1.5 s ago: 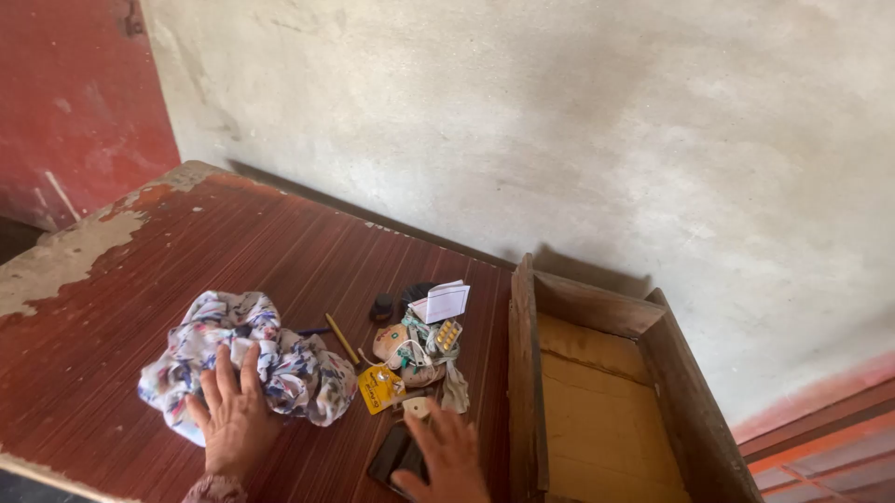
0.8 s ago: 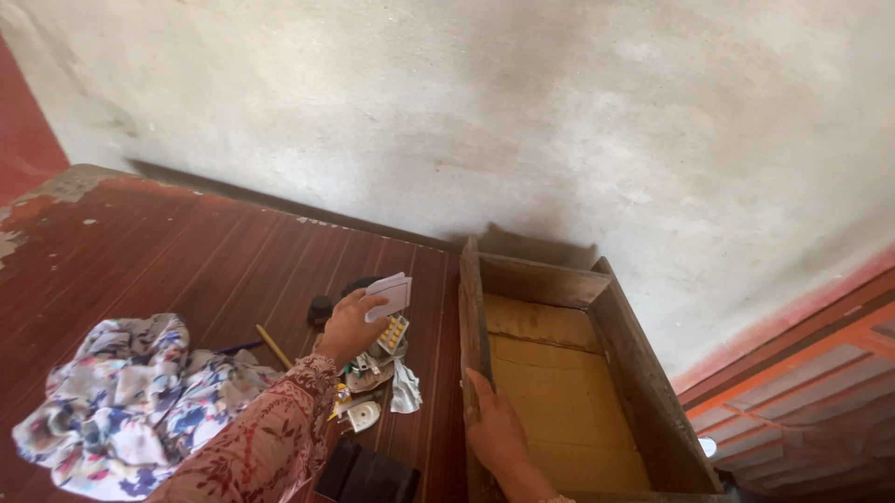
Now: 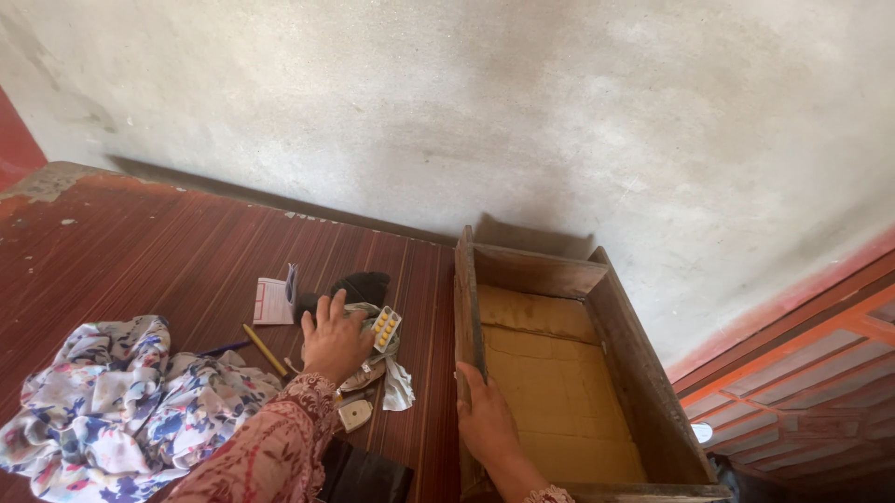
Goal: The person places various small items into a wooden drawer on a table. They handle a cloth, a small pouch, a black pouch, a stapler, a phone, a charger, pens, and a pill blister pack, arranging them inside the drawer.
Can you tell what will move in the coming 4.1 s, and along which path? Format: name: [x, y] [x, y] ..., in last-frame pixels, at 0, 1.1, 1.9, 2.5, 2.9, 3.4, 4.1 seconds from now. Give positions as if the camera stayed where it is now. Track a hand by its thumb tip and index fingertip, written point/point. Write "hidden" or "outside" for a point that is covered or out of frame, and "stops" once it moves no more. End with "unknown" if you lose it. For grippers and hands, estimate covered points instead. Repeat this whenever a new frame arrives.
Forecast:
gray-green cloth strip: [392, 374] [360, 374] [440, 374] [529, 383] [595, 391] [740, 445] outside
left hand: [366, 333]/[360, 315] [357, 310]/[371, 311] [295, 356]/[310, 362] [280, 310]/[300, 309] [339, 310]/[355, 304] [701, 424]/[724, 408] [635, 491]/[624, 475]
right hand: [464, 408]/[460, 366] [410, 391]/[433, 337] [583, 389]/[562, 365] [795, 451]/[770, 417] [831, 439]/[812, 418] [705, 461]/[673, 428] outside

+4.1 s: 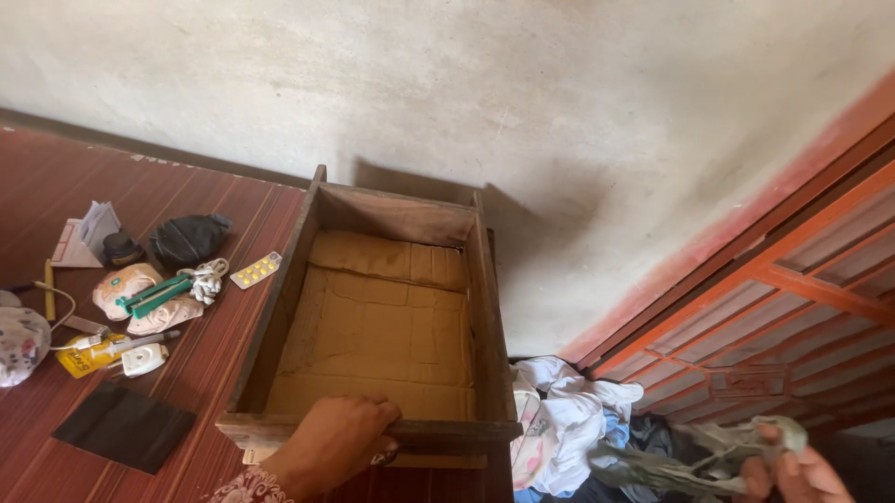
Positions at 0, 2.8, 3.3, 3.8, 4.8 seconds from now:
wooden drawer: [385, 321] hidden [372, 308] [348, 342] [346, 340]
gray-green cloth strip: [713, 454] [189, 333] [189, 333] [189, 333] [205, 276]
left hand: [388, 444]/[381, 428] [246, 256]/[242, 281] [270, 302]/[270, 298] [230, 348]/[235, 320] [173, 242]/[187, 232]

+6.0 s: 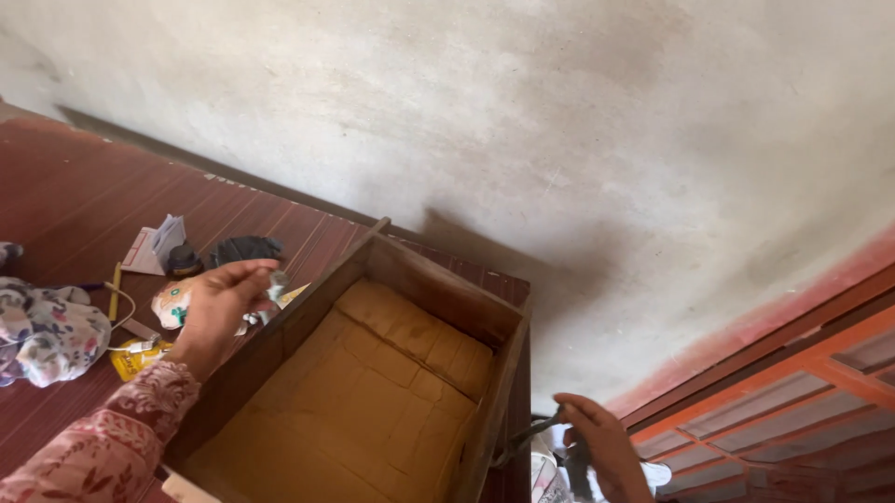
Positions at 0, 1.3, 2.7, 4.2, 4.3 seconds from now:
wooden drawer: [366, 388] [391, 390] [385, 378] stops
gray-green cloth strip: [277, 291] [351, 244] [409, 339] [404, 350] [402, 347]
left hand: [264, 277]/[274, 265] [356, 208]/[371, 199] [495, 440]/[526, 425] [459, 382]/[473, 373] [464, 379]/[472, 373]
right hand: [567, 412]/[554, 398] [530, 404]/[532, 385] [511, 356]/[505, 341] [517, 398]/[513, 386] [513, 401]/[509, 390]

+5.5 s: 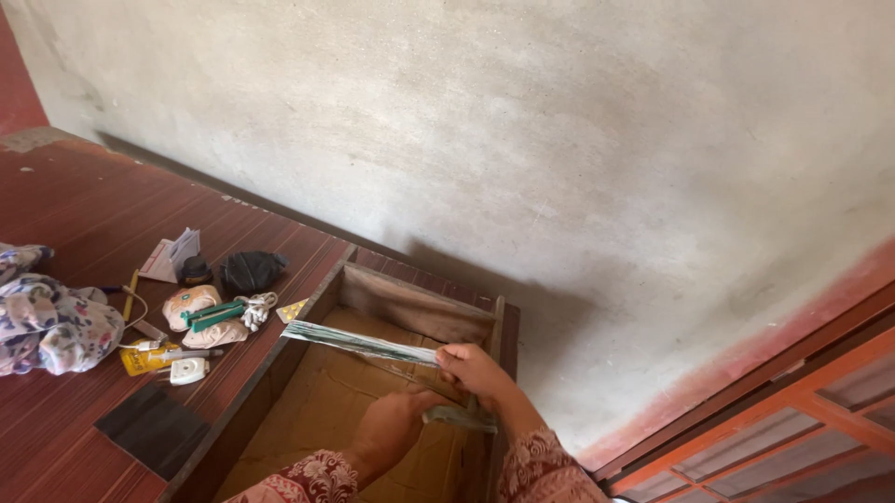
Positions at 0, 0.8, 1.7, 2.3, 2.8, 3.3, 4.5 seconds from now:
gray-green cloth strip: [378, 348] [357, 342] [383, 350] [387, 338] [391, 346] [383, 348] [361, 340]
left hand: [427, 415]/[446, 408] [432, 378]/[428, 384] [445, 388]/[453, 401] [455, 367]/[439, 389] [450, 409]/[434, 423] [464, 407]/[451, 414] [451, 383]/[451, 386]
right hand: [437, 356]/[439, 372] [458, 398]/[448, 380] [461, 384]/[457, 393] [475, 362]/[474, 361] [475, 363]/[475, 367] [465, 365]/[466, 367] [470, 378]/[467, 376]

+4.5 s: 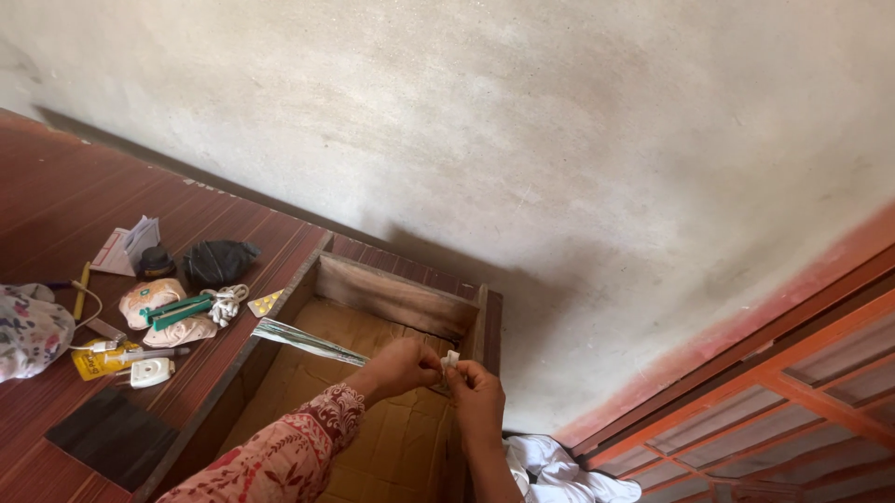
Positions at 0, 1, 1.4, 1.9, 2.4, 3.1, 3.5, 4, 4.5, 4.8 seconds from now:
gray-green cloth strip: [329, 349] [331, 347] [336, 345] [326, 349] [368, 341] stops
left hand: [429, 379]/[429, 382] [439, 360]/[433, 356] [436, 372]/[428, 375] [392, 370]/[392, 368] [212, 408]/[198, 399] [208, 359]/[197, 357] [225, 384]/[212, 380] [333, 367]/[330, 326] [349, 376]/[343, 331] [351, 380]/[342, 331]
right hand: [450, 373]/[446, 371] [455, 384]/[446, 377] [454, 386]/[448, 379] [489, 393]/[500, 367] [446, 452]/[458, 439] [466, 417]/[469, 405] [452, 434]/[460, 412] [455, 433]/[469, 406] [458, 444]/[466, 403] [455, 441]/[468, 407]

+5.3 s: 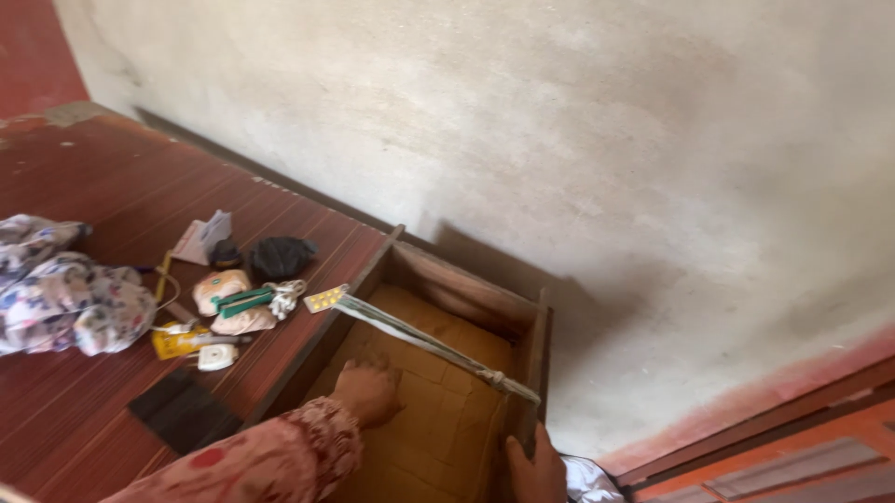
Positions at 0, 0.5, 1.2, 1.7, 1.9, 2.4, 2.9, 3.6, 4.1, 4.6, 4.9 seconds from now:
wooden drawer: [413, 388] [417, 386] [424, 408] [421, 402] stops
small cream pouch with green and pink spots: [221, 289] [221, 289] [221, 289] [221, 289] [221, 289] [246, 290] [239, 288] [246, 270] [276, 255] [398, 262] hidden
left hand: [400, 404]/[390, 380] [312, 417]/[316, 391] [292, 420]/[307, 394] [279, 414]/[303, 387] [275, 364]/[295, 341] [231, 286]/[239, 281] [233, 285]/[238, 263] [228, 267]/[239, 236] [226, 239]/[273, 214] [379, 267]/[398, 239] [402, 286]/[408, 284]
right hand: [512, 444]/[534, 425] [510, 435]/[526, 415] [500, 499]/[543, 449] [447, 480]/[487, 420] [445, 461]/[497, 406] [446, 444]/[487, 411] [444, 440]/[480, 419] [446, 440]/[478, 422] stops

